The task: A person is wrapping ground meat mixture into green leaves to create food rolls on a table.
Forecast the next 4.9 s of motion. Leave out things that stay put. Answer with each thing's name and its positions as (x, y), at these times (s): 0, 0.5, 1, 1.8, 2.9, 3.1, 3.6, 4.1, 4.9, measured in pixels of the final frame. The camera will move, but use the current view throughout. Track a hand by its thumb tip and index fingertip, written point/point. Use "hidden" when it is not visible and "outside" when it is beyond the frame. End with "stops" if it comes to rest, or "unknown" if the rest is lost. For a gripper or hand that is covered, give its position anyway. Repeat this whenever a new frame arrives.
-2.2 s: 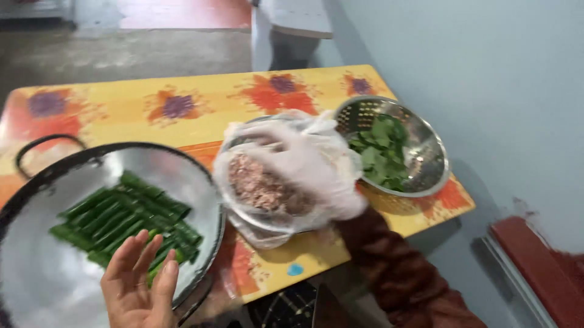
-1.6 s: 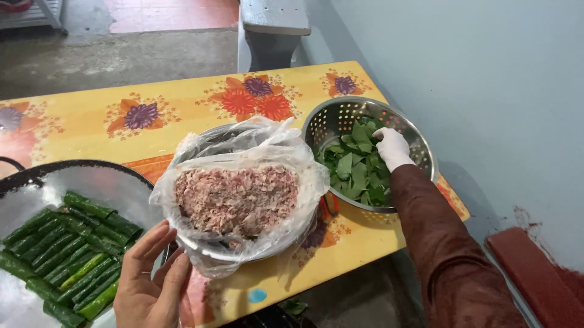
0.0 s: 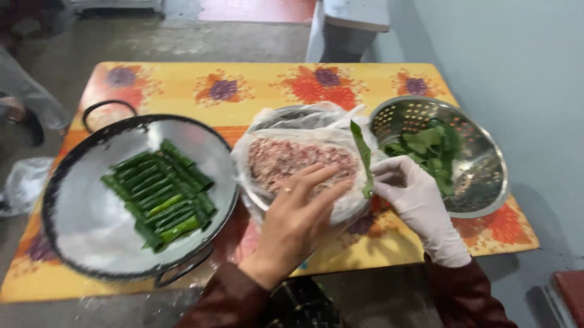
green leaf: (362, 155) (308, 206) (320, 212) (331, 213) (263, 225) (266, 222) (258, 222) (264, 219) (262, 214)
left hand: (329, 198)/(348, 182) (285, 194)/(291, 179) (296, 199)/(297, 187) (321, 224)/(314, 223) (268, 231)/(261, 222) (270, 229)/(262, 223) (261, 230)/(256, 223) (269, 227)/(258, 222) (266, 224)/(255, 218)
right hand: (370, 183)/(375, 173) (323, 221)/(322, 209) (337, 228)/(336, 217) (341, 229)/(347, 213) (249, 139)/(265, 113) (255, 134)/(261, 130) (268, 138)/(261, 135) (263, 154)/(269, 140) (270, 153)/(274, 150)

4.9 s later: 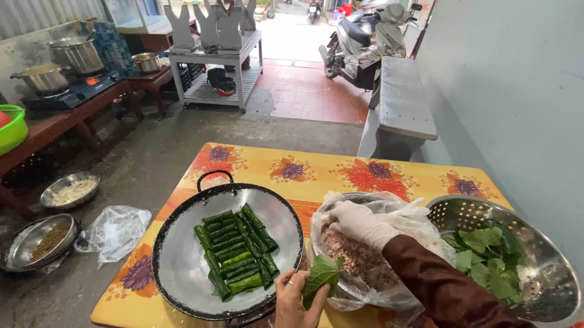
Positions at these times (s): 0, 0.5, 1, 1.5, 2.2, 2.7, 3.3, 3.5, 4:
green leaf: (322, 277) (317, 274) (320, 269) (325, 260) (320, 261) (333, 271) (343, 294) (347, 293) (343, 291)
small portion of ground meat: hidden hidden hidden hidden (349, 227) (373, 224) (340, 271) (338, 275) hidden
left hand: (326, 287)/(316, 280) (322, 281)/(312, 276) (325, 278)/(316, 273) (330, 264)/(325, 252) (323, 264)/(319, 250) (336, 269)/(327, 251) (336, 272)/(326, 269) (334, 280)/(335, 265) (330, 278)/(336, 269)
right hand: (330, 227)/(332, 225) (334, 225)/(330, 224) (341, 229)/(344, 224) (352, 241)/(347, 233) (351, 232)/(342, 220) (358, 231)/(358, 218) (357, 290)/(332, 255) (337, 285)/(332, 266) (335, 282)/(333, 272)

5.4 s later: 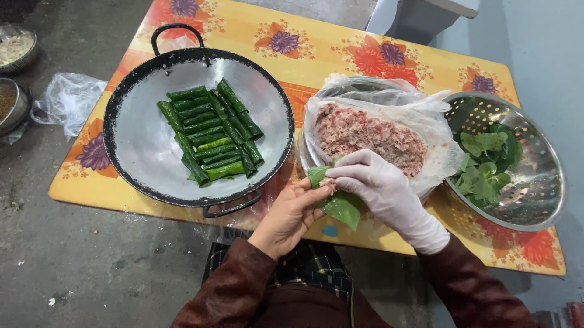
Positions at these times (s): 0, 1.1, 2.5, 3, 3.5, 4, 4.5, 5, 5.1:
green leaf: (338, 199) (328, 198) (325, 193) (319, 194) (315, 193) (314, 190) (317, 190) (320, 189) (322, 191)
small portion of ground meat: (328, 184) (328, 182) (318, 181) (313, 183) (311, 181) (312, 176) (321, 176) stops
left hand: (330, 189)/(333, 172) (312, 179)/(325, 179) (328, 182)/(326, 174) (339, 186)/(327, 176) (330, 177)/(322, 174) (325, 174)/(317, 169) (312, 168)/(316, 168) stops
right hand: (335, 181)/(330, 172) (326, 200)/(325, 165) (330, 190)/(328, 169) (335, 180)/(328, 177) (324, 194)/(328, 172) (338, 178)/(335, 164) (369, 129)/(369, 123) (327, 180)/(328, 149) (325, 186)/(324, 163)

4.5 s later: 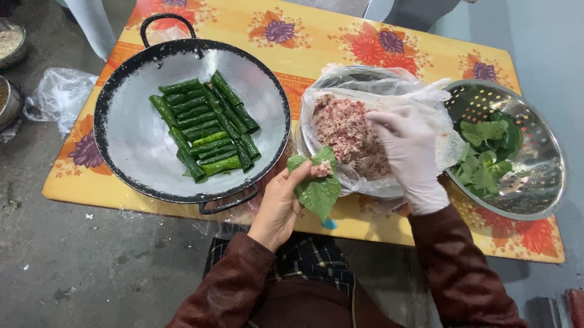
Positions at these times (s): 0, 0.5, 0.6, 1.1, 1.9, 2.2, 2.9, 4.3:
green leaf: (316, 184) (319, 183) (321, 185) (321, 180) (330, 185) (331, 183) (333, 181) (320, 154)
small portion of ground meat: (319, 170) (322, 168) (323, 170) (326, 168) (330, 172) (334, 171) (337, 170) hidden
left hand: (310, 162)/(314, 162) (306, 165)/(315, 164) (309, 166)/(318, 164) (314, 168)/(321, 154) (331, 175)/(327, 151) (330, 174)/(327, 156) (332, 169)/(332, 157) (326, 164)/(322, 162)
right hand: (368, 121)/(368, 115) (325, 174)/(326, 142) (323, 180)/(323, 157) (345, 150)/(344, 135) (355, 149)/(356, 118) (373, 129)/(371, 118) (382, 139)/(372, 103) (329, 154)/(335, 151)

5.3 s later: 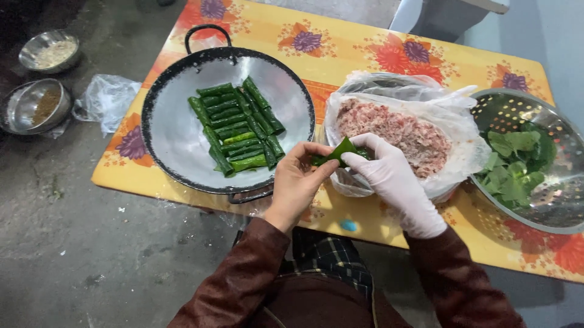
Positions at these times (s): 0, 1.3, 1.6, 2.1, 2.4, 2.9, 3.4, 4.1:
green leaf: (340, 153) (283, 142) (283, 142) (283, 142) (283, 142) (283, 142) (283, 142) hidden
green leaf: hidden hidden hidden (551, 166) (476, 146) (373, 157) (369, 155) (322, 135)
left hand: (339, 161)/(328, 151) (256, 131)/(243, 109) (321, 131)/(311, 107) (396, 148)/(394, 125) (467, 183)/(444, 114) (388, 154)/(378, 136) (384, 149)/(373, 136) (331, 123)/(320, 122)
right hand: (343, 157)/(348, 143) (310, 121)/(308, 110) (552, 141)/(551, 134) (569, 168)/(563, 162) (494, 149)/(493, 146) (433, 162)/(417, 116) (429, 172)/(411, 124) (331, 126)/(357, 104)

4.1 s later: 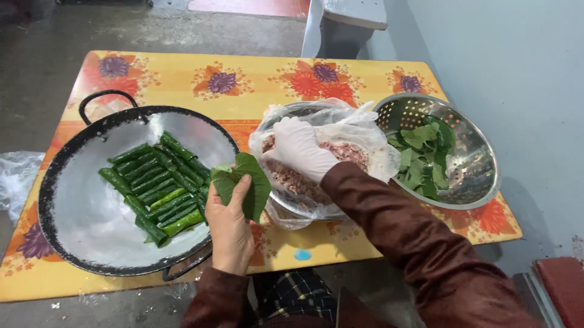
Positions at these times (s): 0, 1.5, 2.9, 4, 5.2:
green leaf: (242, 184) (238, 187) (235, 179) (218, 174) (212, 179)
left hand: (247, 171)/(237, 171) (243, 180)/(236, 173) (238, 168)/(229, 159) (220, 163)/(212, 158) (215, 166)/(201, 160)
right hand: (260, 162)/(280, 134) (275, 149)/(265, 135) (261, 128)/(267, 121) (245, 140)/(244, 129) (237, 139)/(239, 117)

